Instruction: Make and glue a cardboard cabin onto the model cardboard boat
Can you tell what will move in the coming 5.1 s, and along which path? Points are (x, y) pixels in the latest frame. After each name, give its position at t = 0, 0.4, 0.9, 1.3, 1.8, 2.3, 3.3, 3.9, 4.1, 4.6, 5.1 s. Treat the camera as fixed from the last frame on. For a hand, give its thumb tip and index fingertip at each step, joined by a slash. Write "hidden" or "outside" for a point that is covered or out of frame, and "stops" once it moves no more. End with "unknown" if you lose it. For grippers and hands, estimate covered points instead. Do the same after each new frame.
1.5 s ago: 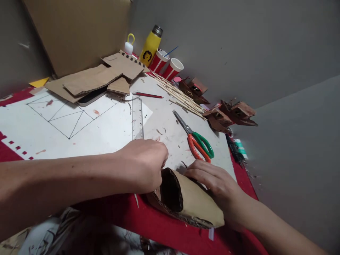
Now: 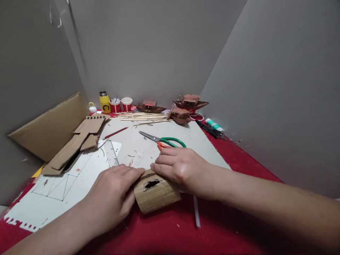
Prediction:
cardboard boat with plain curved cabin: (154, 191) (144, 213) (119, 142) (118, 126) (137, 149) (141, 173) (141, 175) (139, 171) (136, 163) (137, 163) (144, 172)
pink hot glue gun: hidden (197, 166) (197, 166) (197, 166) (197, 166) (197, 166) (197, 166) (197, 166) (197, 166) (246, 175) (189, 197)
left hand: (131, 186)/(145, 174) (147, 176)/(161, 173) (107, 125)/(120, 124) (109, 119)/(111, 111) (103, 153)/(97, 140) (128, 186)/(134, 183) (133, 187)/(140, 182) (130, 183)/(137, 180) (127, 177)/(131, 177) (127, 176)/(130, 177) (138, 191)/(144, 182)
right hand: (158, 170)/(156, 174) (148, 177)/(146, 175) (167, 130)/(163, 131) (125, 153)/(125, 144) (150, 169)/(155, 175) (158, 186)/(154, 180) (151, 184)/(140, 159) (177, 161)/(173, 154) (205, 185)/(202, 175) (233, 178)/(206, 166) (181, 204)/(184, 208)

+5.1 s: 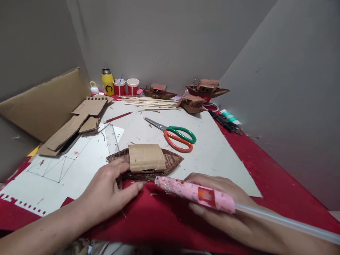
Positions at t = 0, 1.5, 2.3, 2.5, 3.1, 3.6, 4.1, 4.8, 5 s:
cardboard boat with plain curved cabin: (147, 161) (146, 161) (151, 159) (161, 159) (167, 151) (162, 112) (133, 138) (138, 174) (136, 175)
pink hot glue gun: (199, 195) (208, 199) (236, 200) stops
left hand: (138, 180)/(145, 172) (137, 167)/(135, 182) (141, 170)/(147, 169) (150, 177)/(155, 173) (163, 167)/(156, 161) (127, 108)/(129, 97) (118, 109)/(141, 112) (138, 135)/(150, 145) (137, 133)/(150, 143)
right hand: (188, 200)/(190, 204) (196, 201)/(193, 203) unknown

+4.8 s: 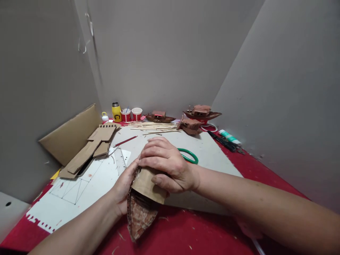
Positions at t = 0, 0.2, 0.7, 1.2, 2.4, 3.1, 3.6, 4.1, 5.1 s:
cardboard boat with plain curved cabin: (146, 193) (144, 193) (141, 198) (143, 183) (142, 169) (153, 180) (156, 178) (144, 174) (141, 177)
left hand: (145, 158)/(155, 167) (144, 157)/(155, 166) (143, 156)/(155, 162) (137, 153)/(151, 160) (137, 152)/(141, 140) (142, 169)/(148, 149) (150, 168)/(155, 153) (132, 151)/(144, 148) (133, 148)/(147, 150)
right hand: (151, 182)/(139, 168) (150, 183)/(138, 167) (150, 217)/(140, 183) (163, 202)/(137, 162) (144, 165)/(150, 163) (168, 167)/(170, 168) (168, 165)/(167, 168) (168, 158)/(162, 150) (148, 153)/(147, 160)

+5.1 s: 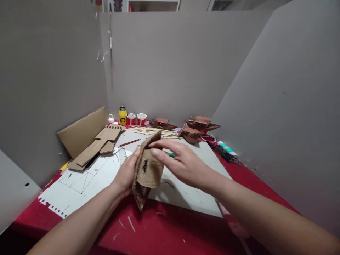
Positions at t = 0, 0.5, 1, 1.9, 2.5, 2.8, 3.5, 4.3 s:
cardboard boat with plain curved cabin: (147, 170) (136, 162) (136, 162) (136, 161) (151, 155) (160, 168) (156, 191) (134, 160)
left hand: (141, 146)/(152, 149) (132, 145)/(150, 150) unknown

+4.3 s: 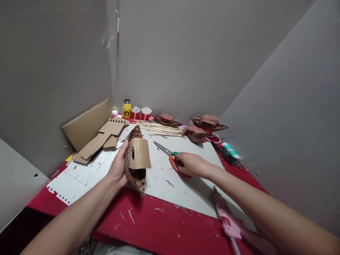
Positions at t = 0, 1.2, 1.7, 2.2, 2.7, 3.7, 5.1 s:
cardboard boat with plain curved cabin: (137, 159) (133, 159) (133, 159) (134, 160) (134, 160) (135, 161) (139, 165)
scissors with green and orange handles: (172, 154) (205, 164) (197, 210) (194, 206) (186, 201) (189, 204) (193, 203)
left hand: (129, 140)/(139, 141) (126, 137)/(147, 144) (127, 139)/(146, 143) (128, 139)/(147, 144) (128, 140)/(146, 142) (131, 142)/(150, 146) (136, 145)/(155, 152)
right hand: (175, 166)/(176, 161) (189, 157)/(204, 161) (211, 236)/(195, 225) (213, 216)/(193, 229) (201, 210)/(180, 221) (195, 216)/(197, 223) (200, 215)/(207, 220)

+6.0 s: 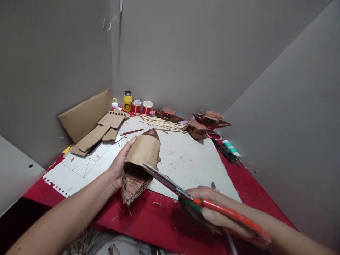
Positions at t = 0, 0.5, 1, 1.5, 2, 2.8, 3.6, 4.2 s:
cardboard boat with plain curved cabin: (140, 161) (141, 162) (142, 164) (143, 167) (145, 167) (146, 168) (149, 170) (148, 170)
left hand: (137, 139)/(157, 147) (137, 140)/(156, 148) (138, 140)/(155, 151) (140, 142)/(157, 152) (142, 143)/(155, 148) (144, 143)/(153, 147) (148, 145)/(156, 150) (149, 146)/(153, 153)
right hand: (206, 216)/(206, 218) (202, 214)/(208, 220) (207, 215)/(209, 221) (202, 217)/(208, 218) (204, 216)/(209, 216) (204, 212)/(210, 213) (202, 209)/(210, 214) (204, 214)/(209, 214)

